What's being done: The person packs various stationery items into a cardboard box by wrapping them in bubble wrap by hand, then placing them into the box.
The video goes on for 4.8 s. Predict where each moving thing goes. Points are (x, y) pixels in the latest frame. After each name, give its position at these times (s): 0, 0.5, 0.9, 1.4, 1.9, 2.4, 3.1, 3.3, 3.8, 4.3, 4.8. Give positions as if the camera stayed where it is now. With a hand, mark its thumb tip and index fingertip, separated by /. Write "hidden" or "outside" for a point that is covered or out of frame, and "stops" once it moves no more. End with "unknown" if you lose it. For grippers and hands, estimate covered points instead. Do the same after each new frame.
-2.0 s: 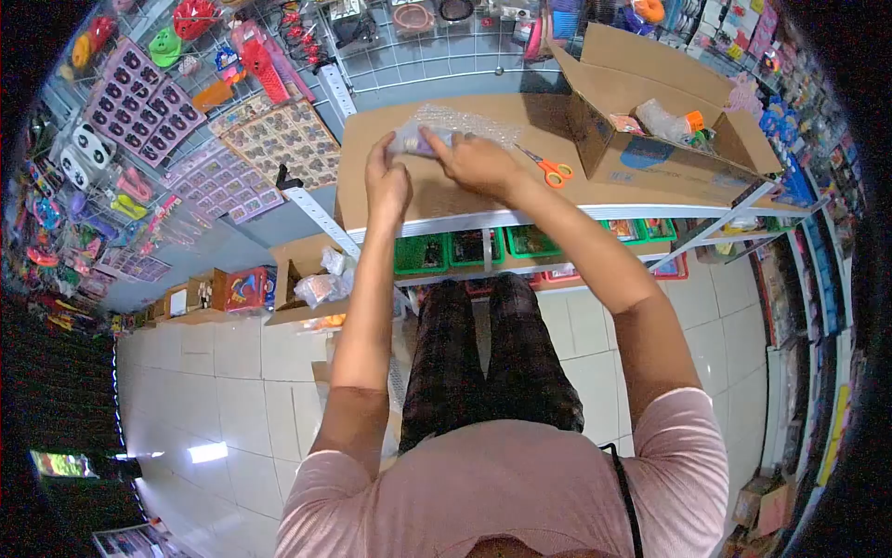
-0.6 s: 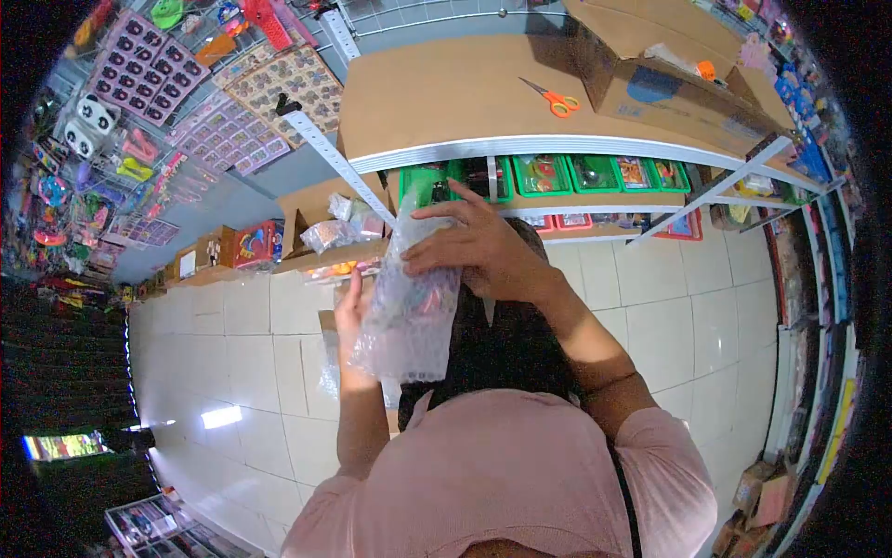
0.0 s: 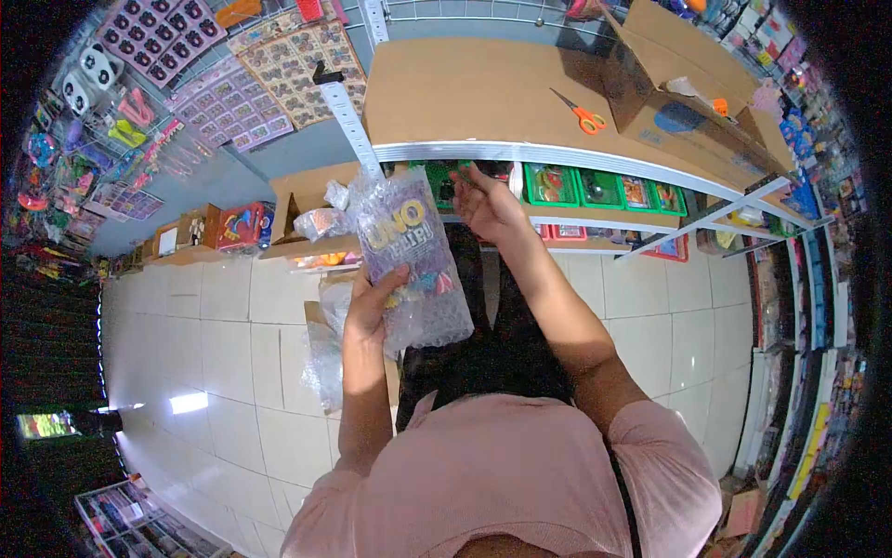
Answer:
bubble-wrapped UNO card box: (411, 258) (388, 267) (389, 264) (383, 252) (385, 248) (386, 246) (408, 249) (422, 252) (432, 246) (457, 260) (462, 278)
left hand: (404, 269)/(394, 244) (386, 280)/(375, 256) (391, 277)/(378, 254) (400, 263)/(378, 235) (402, 263)/(374, 232) (399, 261)/(368, 232) (429, 270)/(394, 234) (440, 276)/(407, 237) (449, 269)/(419, 233) (467, 286)/(443, 240) (465, 278)/(450, 248)
right hand: (475, 161)/(462, 166) (473, 147)/(462, 157) (474, 148)/(468, 156) (411, 250)/(414, 238) (414, 233)/(417, 221) (404, 236)/(412, 195) (414, 253)/(406, 190) (456, 231)/(438, 172) (438, 249)/(446, 174) (459, 228)/(462, 159) (443, 227)/(454, 198)

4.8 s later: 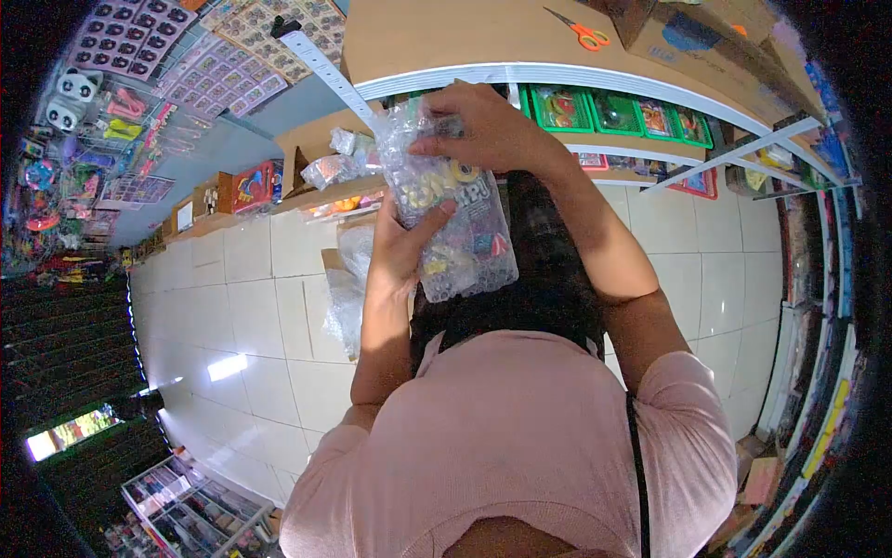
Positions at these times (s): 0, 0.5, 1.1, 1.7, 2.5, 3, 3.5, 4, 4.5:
bubble-wrapped UNO card box: (449, 206) (452, 194) (466, 212) (464, 236) (477, 239) (476, 216) (465, 209) (426, 203) (416, 200)
left hand: (451, 207)/(435, 176) (459, 200)/(441, 171) (453, 220)/(450, 191) (441, 225)/(448, 206) (411, 199)/(451, 185) (416, 195)/(445, 178) (401, 200)/(425, 191) (371, 210)/(389, 199) (361, 206)/(376, 191)
right hand: (421, 154)/(432, 122) (435, 153)/(418, 126) (458, 175)/(429, 138) (443, 191)/(413, 167) (448, 163)/(427, 141) (428, 170)/(426, 155) (407, 181)/(398, 141) (416, 87)/(415, 71) (417, 67)/(418, 65)

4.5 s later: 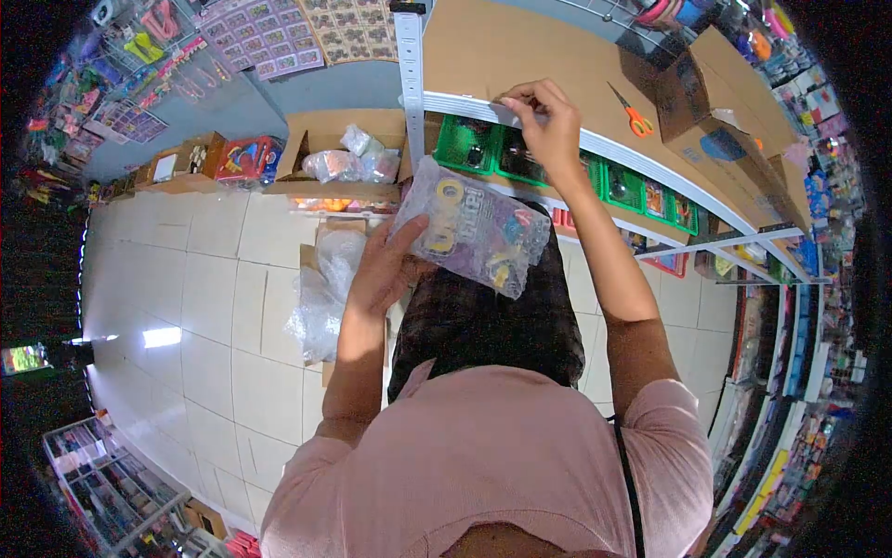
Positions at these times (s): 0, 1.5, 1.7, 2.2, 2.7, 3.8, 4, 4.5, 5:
bubble-wrapped UNO card box: (472, 229) (521, 245) (507, 215) (559, 189) (555, 228) (531, 242) (530, 242) (525, 247) (522, 253)
left hand: (418, 219)/(429, 207) (479, 219)/(481, 201) (456, 205)/(464, 195) (503, 234)/(494, 197) (523, 215)/(508, 177) (518, 217)/(505, 193) (516, 211)/(504, 189) (519, 216)/(508, 188) (506, 212)/(503, 191)
right hand: (508, 103)/(510, 101) (533, 211)/(473, 203) (572, 180)/(569, 119) (605, 187)/(603, 153) (572, 231)/(598, 183) (541, 213)/(536, 202) (546, 217)/(540, 197) (535, 212)/(533, 203) (532, 219)/(529, 206)

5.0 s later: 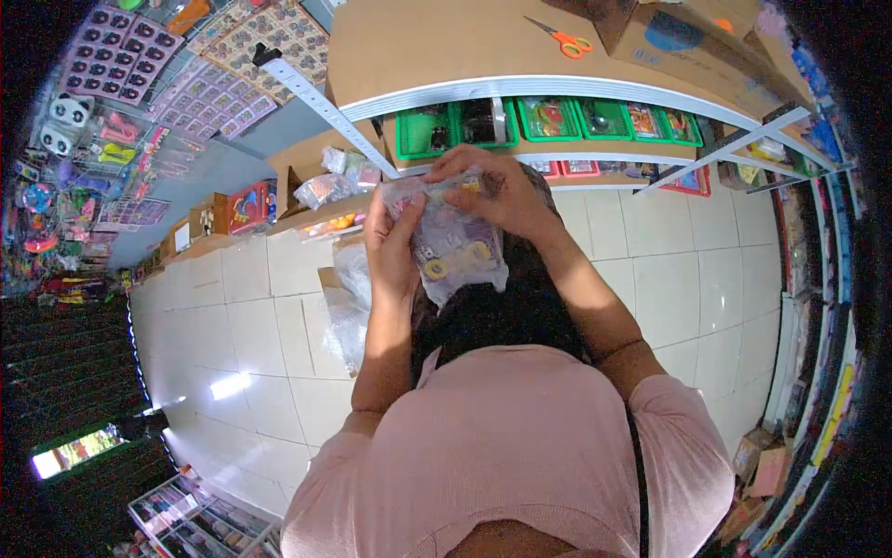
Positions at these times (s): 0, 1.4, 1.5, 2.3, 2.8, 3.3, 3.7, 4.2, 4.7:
bubble-wrapped UNO card box: (450, 233) (347, 255) (344, 254) (351, 246) (366, 254) (383, 260) (403, 262) (407, 262) (381, 200)
left hand: (421, 199)/(413, 179) (325, 236)/(320, 229) (322, 234)/(318, 227) (334, 224)/(331, 219) (357, 223)/(350, 213) (358, 219)/(350, 212) (389, 229)/(378, 216) (391, 230)/(385, 219) (330, 203)/(309, 181)
right hand: (445, 197)/(440, 184) (374, 111)/(367, 95) (372, 112)/(365, 97) (344, 142)/(340, 133) (369, 209)/(357, 198) (398, 217)/(370, 211) (406, 222)/(384, 204) (406, 231)/(390, 201) (411, 234)/(405, 177)

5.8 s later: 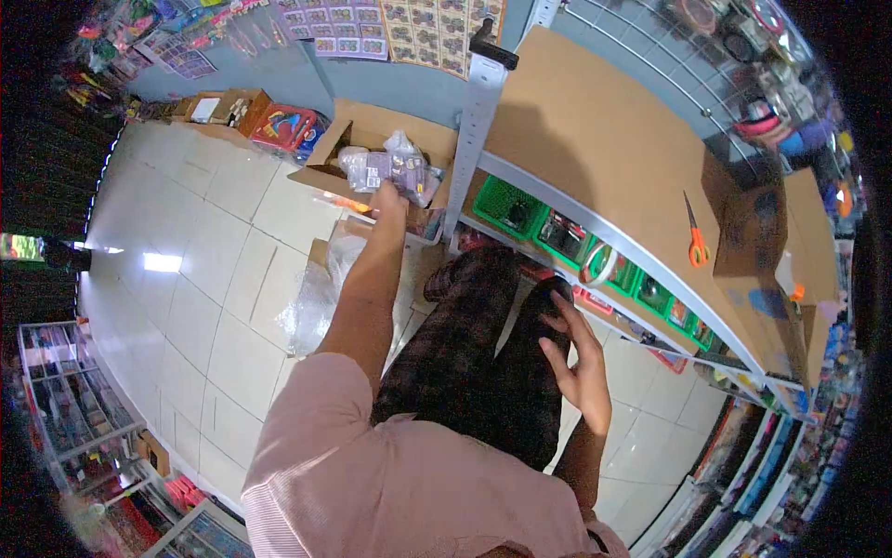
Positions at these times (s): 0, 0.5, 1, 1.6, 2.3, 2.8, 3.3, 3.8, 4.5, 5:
clear bubble wrap sheet: hidden hidden (352, 277) (354, 278) (314, 323) (314, 295) (305, 286) (388, 275) (509, 307) (509, 398)
bundle of spare bubble wrap: (318, 296) (318, 296) (318, 296) (318, 296) (297, 353) (300, 336) (307, 330) (317, 332) (329, 310) (362, 335)
left hand: (397, 184)/(395, 186) (383, 191)/(390, 192) (296, 316)/(290, 317) (341, 307)/(344, 306) (285, 328)/(292, 318) (322, 296)/(318, 298) (317, 294)/(295, 293) (334, 326)/(294, 312) (314, 288)/(302, 276) (343, 279)/(402, 287)
right hand: (545, 342)/(561, 298) (536, 320)/(543, 273) (496, 324)/(495, 280) (473, 350)/(473, 310) (314, 310)/(303, 296) (307, 331)/(307, 326) (321, 299)/(316, 291) (441, 244)/(427, 237) (560, 302)/(547, 269) (582, 424)/(556, 410)

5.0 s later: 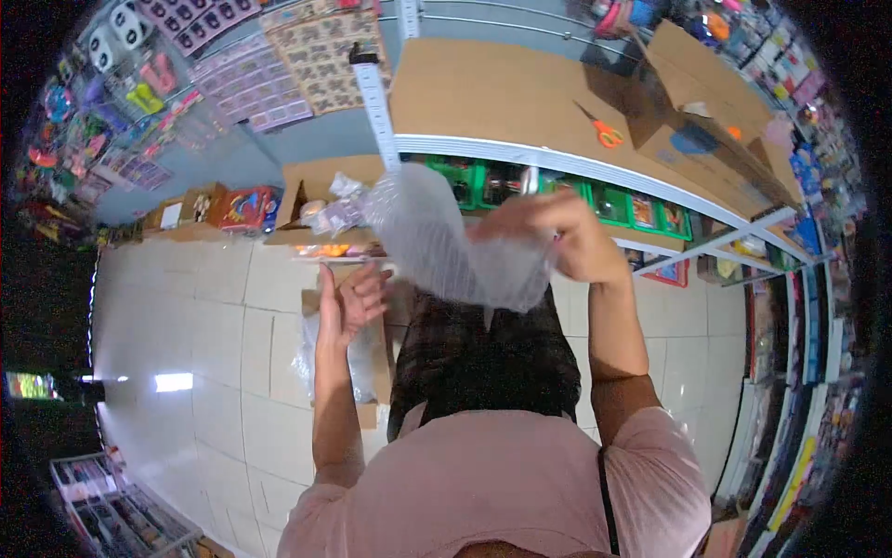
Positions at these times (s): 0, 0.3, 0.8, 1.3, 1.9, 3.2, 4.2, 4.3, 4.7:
clear bubble wrap sheet: (453, 248) (486, 250) (547, 97) (529, 83) (528, 86) (478, 77) stops
bunch of colorful carded ring packs: hidden hidden (683, 110) (683, 110) (679, 116) (550, 101) (508, 137) (477, 161) (499, 87)
left hand: (323, 267)/(375, 266) (352, 216)/(396, 206) (462, 85)/(429, 34) (444, 97)/(440, 85) (452, 88)/(443, 78) (540, 130)/(526, 106) (427, 178)/(423, 167) (436, 169)/(434, 156) (353, 243)/(347, 235)
right hand: (523, 241)/(491, 236) (608, 279)/(571, 292) (636, 129)/(635, 115) (596, 108)/(600, 82) (682, 111)/(688, 119) (564, 108)/(573, 89) (523, 133)/(521, 130) (494, 160)/(492, 158) (511, 82)/(532, 69)

